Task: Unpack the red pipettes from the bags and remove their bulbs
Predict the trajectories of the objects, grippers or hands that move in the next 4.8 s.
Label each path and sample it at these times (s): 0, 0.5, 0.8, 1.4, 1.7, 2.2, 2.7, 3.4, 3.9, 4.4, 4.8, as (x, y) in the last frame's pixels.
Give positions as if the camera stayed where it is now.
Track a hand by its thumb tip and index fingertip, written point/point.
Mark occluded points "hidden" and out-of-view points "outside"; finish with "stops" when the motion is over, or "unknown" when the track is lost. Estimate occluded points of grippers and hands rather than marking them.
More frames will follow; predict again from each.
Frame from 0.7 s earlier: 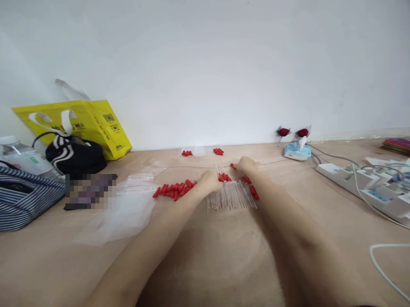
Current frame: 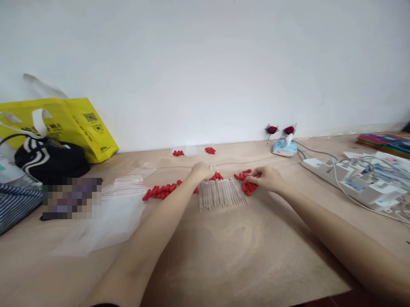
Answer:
red rubber bulb: hidden (196, 197) (198, 207) (200, 210) (183, 202) (155, 185) (145, 189) hidden hidden hidden hidden
clear glass pipette tube: hidden (207, 191) (210, 206) (211, 209) (220, 194) (221, 187) hidden hidden hidden hidden hidden
red rubber bulb: hidden hidden hidden hidden hidden hidden hidden (221, 177) (230, 198) (219, 209) (218, 210)
clear glass pipette tube: hidden hidden hidden hidden hidden hidden hidden (217, 169) (217, 194) (209, 209) (209, 210)
left hand: (212, 175)/(211, 177) (195, 201)/(193, 204) (196, 209)/(195, 211) (193, 209)/(197, 213) (178, 203)/(183, 199) (159, 188)/(156, 182) (154, 185)/(154, 186) (154, 187)/(154, 187) (192, 206)/(198, 198) (208, 208)/(210, 209) (208, 210)/(210, 211)
right hand: (247, 178)/(251, 180) (224, 188)/(224, 176) (215, 206)/(211, 201) (220, 206)/(220, 206) (229, 196)/(226, 195) (223, 186)/(219, 184) (215, 189)/(217, 187) (221, 175)/(223, 177) (227, 195)/(228, 197) (218, 210)/(218, 207) (221, 211)/(223, 212)

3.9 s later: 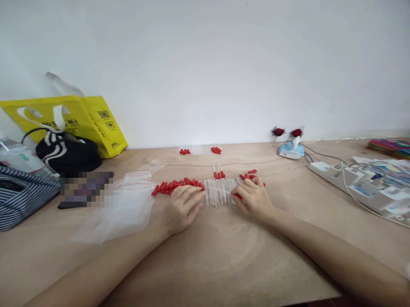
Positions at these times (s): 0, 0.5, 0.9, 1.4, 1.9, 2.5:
red rubber bulb: (236, 196) (225, 206) (224, 207) (230, 205) (256, 169) (258, 172)
clear glass pipette tube: (224, 192) (215, 206) (215, 207) (217, 205) (221, 172) hidden
left hand: (199, 202)/(205, 194) (215, 205)/(216, 206) (214, 207)/(216, 208) (211, 205)/(214, 206) (221, 179)/(223, 181) (238, 184)/(237, 178)
right hand: (233, 193)/(234, 196) (225, 208)/(224, 204) (227, 208)/(229, 209) (234, 204)/(232, 205) (254, 168)/(257, 171) (256, 170)/(256, 173)

